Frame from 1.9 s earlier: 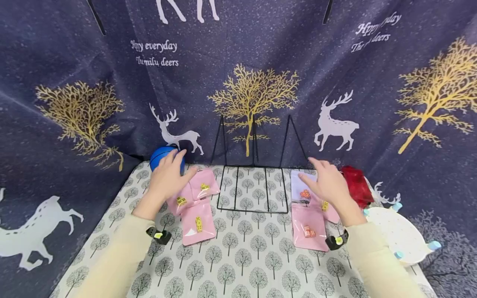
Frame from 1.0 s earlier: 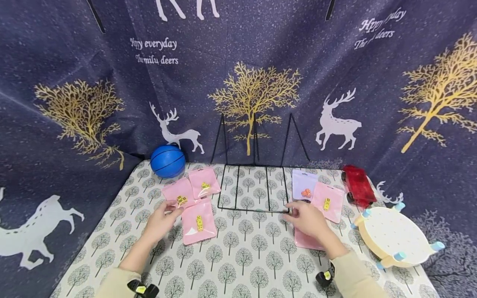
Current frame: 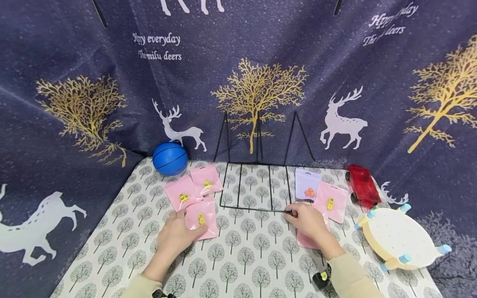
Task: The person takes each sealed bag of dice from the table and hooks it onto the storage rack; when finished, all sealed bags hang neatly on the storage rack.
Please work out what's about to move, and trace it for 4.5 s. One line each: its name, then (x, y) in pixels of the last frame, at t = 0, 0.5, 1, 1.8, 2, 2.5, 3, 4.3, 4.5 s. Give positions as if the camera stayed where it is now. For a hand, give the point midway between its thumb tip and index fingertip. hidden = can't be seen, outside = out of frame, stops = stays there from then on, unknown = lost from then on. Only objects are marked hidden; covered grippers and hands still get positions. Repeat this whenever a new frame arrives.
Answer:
pink sealed bag of yellow dice: (201, 219) (202, 219) (202, 219) (207, 219) (208, 219) (211, 221) (212, 216) (214, 185) (214, 183)
left hand: (194, 219) (195, 219) (194, 219) (188, 217) (191, 216) (196, 219) (199, 214) (196, 190) (196, 187)

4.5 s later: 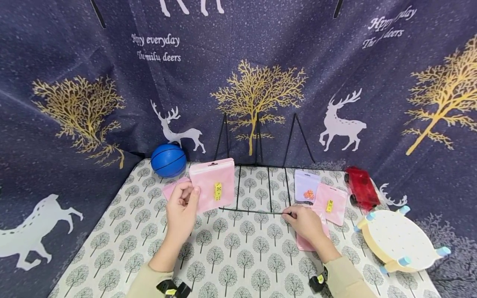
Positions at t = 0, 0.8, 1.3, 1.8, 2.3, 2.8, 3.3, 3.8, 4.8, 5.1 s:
pink sealed bag of yellow dice: (213, 185) (217, 173) (221, 155) (224, 140) (224, 136) stops
left hand: (195, 189) (201, 175) (206, 156) (210, 141) (208, 139) (198, 150) (186, 167) (186, 181) (192, 192) (190, 189)

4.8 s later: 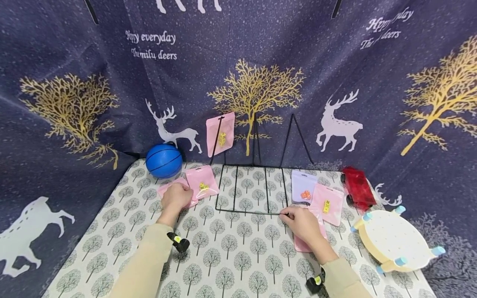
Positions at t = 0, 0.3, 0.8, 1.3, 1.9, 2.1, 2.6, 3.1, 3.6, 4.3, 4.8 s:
pink sealed bag of yellow dice: (202, 182) (199, 183) (198, 181) (200, 179) (199, 178) (197, 180) (203, 184) (208, 184) (209, 178) (215, 162) (220, 146)
left hand: (188, 193) (186, 190) (186, 188) (188, 186) (186, 189) (184, 191) (188, 197) (193, 196) (195, 190) (200, 177) (206, 159)

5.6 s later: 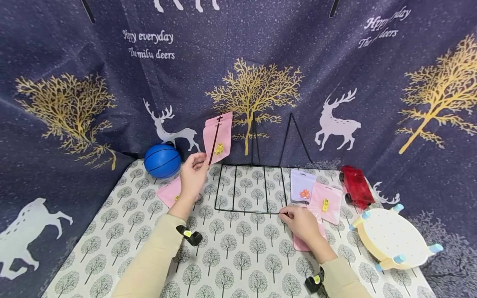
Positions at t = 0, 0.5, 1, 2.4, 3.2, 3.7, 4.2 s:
pink sealed bag of yellow dice: (171, 195) (171, 195) (171, 195) (179, 196) (181, 194) stops
left hand: (206, 157) (197, 165) (179, 185) (168, 209) (173, 208) (170, 197) (175, 192)

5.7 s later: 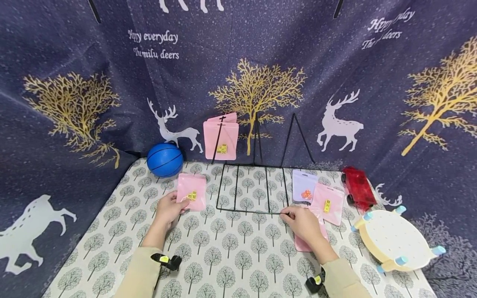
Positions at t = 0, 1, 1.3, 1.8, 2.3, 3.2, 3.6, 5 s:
pink sealed bag of yellow dice: (192, 192) (206, 199) (219, 198) (240, 196) (256, 188) (257, 173) (258, 163) (256, 136)
left hand: (184, 198) (196, 207) (207, 208) (228, 203) (244, 195) (248, 184) (248, 173) (249, 147)

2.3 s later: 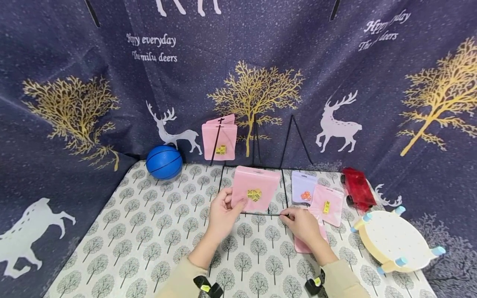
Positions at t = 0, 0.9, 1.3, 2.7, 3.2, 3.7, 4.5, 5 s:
pink sealed bag of yellow dice: (255, 190) (256, 175) (256, 164) (254, 137) stops
pink sealed bag of orange dice: (301, 245) (301, 245) (301, 245) (301, 245) (301, 245) (301, 245) (307, 229) (307, 231)
left hand: (243, 196) (246, 185) (247, 174) (248, 149) (246, 155) (253, 175) (230, 202) (220, 212)
right hand: (279, 218) (279, 218) (279, 218) (279, 218) (279, 218) (285, 215) (313, 227) (311, 227)

